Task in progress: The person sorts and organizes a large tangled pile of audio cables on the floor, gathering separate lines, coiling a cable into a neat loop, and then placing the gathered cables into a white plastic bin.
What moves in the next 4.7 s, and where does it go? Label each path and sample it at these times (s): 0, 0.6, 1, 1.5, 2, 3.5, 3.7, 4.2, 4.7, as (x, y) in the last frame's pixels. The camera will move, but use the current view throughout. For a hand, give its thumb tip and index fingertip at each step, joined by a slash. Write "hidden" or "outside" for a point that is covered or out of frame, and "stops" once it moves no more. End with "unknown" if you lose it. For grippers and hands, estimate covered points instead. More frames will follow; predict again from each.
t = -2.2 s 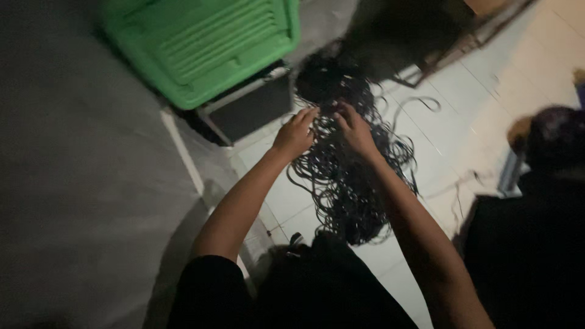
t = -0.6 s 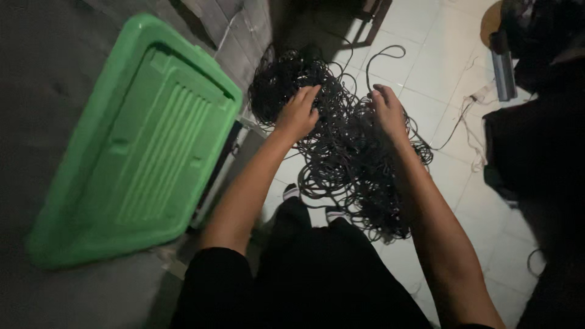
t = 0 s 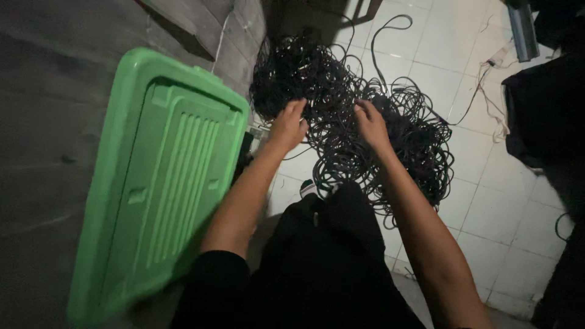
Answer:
coiled black cable bundle: hidden hidden hidden hidden hidden (375, 110) (375, 109) (392, 95) (407, 89)
left hand: (304, 122)/(302, 99) (326, 81)/(323, 60) (340, 82)/(337, 62) (345, 78)/(347, 62) (366, 94)/(371, 79) (376, 102)/(373, 98) (377, 103)/(375, 104) (399, 91)/(395, 84) (416, 84)/(412, 74)
right hand: (357, 107)/(357, 101) (372, 79)/(374, 75) (376, 76)/(378, 73) (389, 82)/(395, 77) (380, 108)/(391, 103) (379, 98)/(378, 104) (381, 97)/(378, 104) (406, 87)/(401, 88) (422, 87)/(416, 86)

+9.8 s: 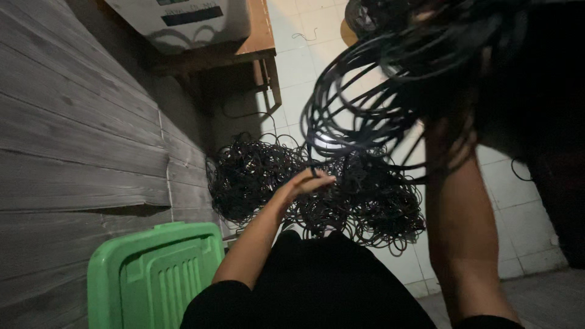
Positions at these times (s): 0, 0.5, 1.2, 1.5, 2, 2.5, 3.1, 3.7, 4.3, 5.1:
coiled black cable bundle: (416, 78) (418, 96) (367, 107) (363, 107) (364, 109) (355, 85) (312, 37) outside outside outside
left hand: (330, 175)/(330, 185) (316, 124)/(304, 120) (377, 120)/(343, 77) (366, 130)/(329, 93) (352, 112)/(339, 88) (341, 114)/(335, 80) (307, 22)/(300, 15) outside outside outside
right hand: (459, 46)/(437, 41) (466, 58)/(447, 55) (374, 97)/(361, 94) (382, 94)/(349, 99) (394, 88)/(383, 75) (421, 40)/(438, 15) (374, 6)/(333, 24) outside outside outside

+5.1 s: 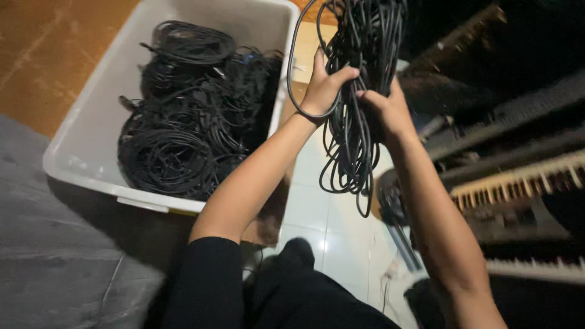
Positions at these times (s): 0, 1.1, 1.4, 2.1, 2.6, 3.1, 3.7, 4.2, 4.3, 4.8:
coiled black cable bundle: (359, 82) outside outside (225, 27) (226, 31) (231, 38) (226, 35) (222, 29) (222, 29) hidden
left hand: (354, 70)/(342, 47) outside outside (230, 68)/(211, 48) (239, 16)/(208, 1) (236, 36)/(210, 27) (235, 45)/(213, 22) (212, 80)/(187, 63) (211, 97)/(183, 80) (270, 254)/(238, 260)
right hand: (362, 94)/(370, 71) outside outside (232, 43)/(224, 16) (234, 53)/(231, 55) (247, 64)/(236, 61) (241, 51)/(231, 40) (213, 73)/(185, 52) (212, 89)/(180, 69) (269, 234)/(228, 232)

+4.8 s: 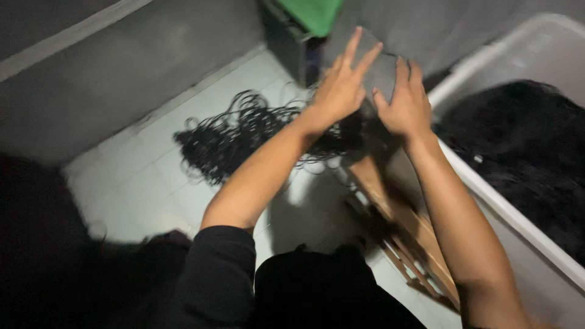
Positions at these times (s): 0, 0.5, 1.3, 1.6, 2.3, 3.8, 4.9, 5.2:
left hand: (358, 90)/(378, 44) (201, 103)/(187, 60) (101, 115)/(63, 88) (47, 114)/(11, 89) (20, 86)/(11, 74) outside outside outside
right hand: (375, 93)/(401, 58) (222, 98)/(218, 64) (99, 112)/(82, 89) (57, 112)/(42, 89) (14, 81)/(10, 72) outside outside outside

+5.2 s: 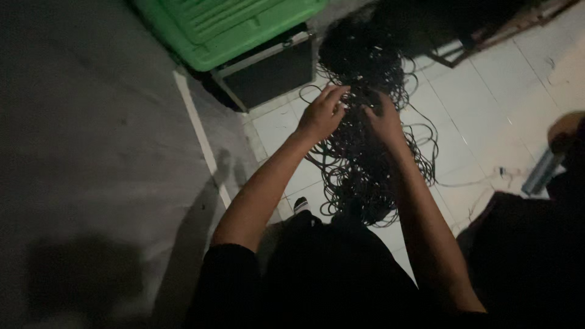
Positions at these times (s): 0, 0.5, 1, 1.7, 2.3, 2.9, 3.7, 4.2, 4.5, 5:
left hand: (341, 106)/(346, 88) (346, 91)/(354, 76) (362, 24)/(370, 8) outside outside outside (382, 33)/(384, 32) (384, 37)/(386, 35) (392, 29)/(395, 26) (382, 44)/(382, 31)
right hand: (363, 108)/(375, 92) (366, 106)/(380, 95) (372, 42)/(386, 32) outside outside outside (384, 29)/(386, 29) (382, 35)/(386, 31) (384, 37)/(392, 30) (378, 49)/(382, 46)

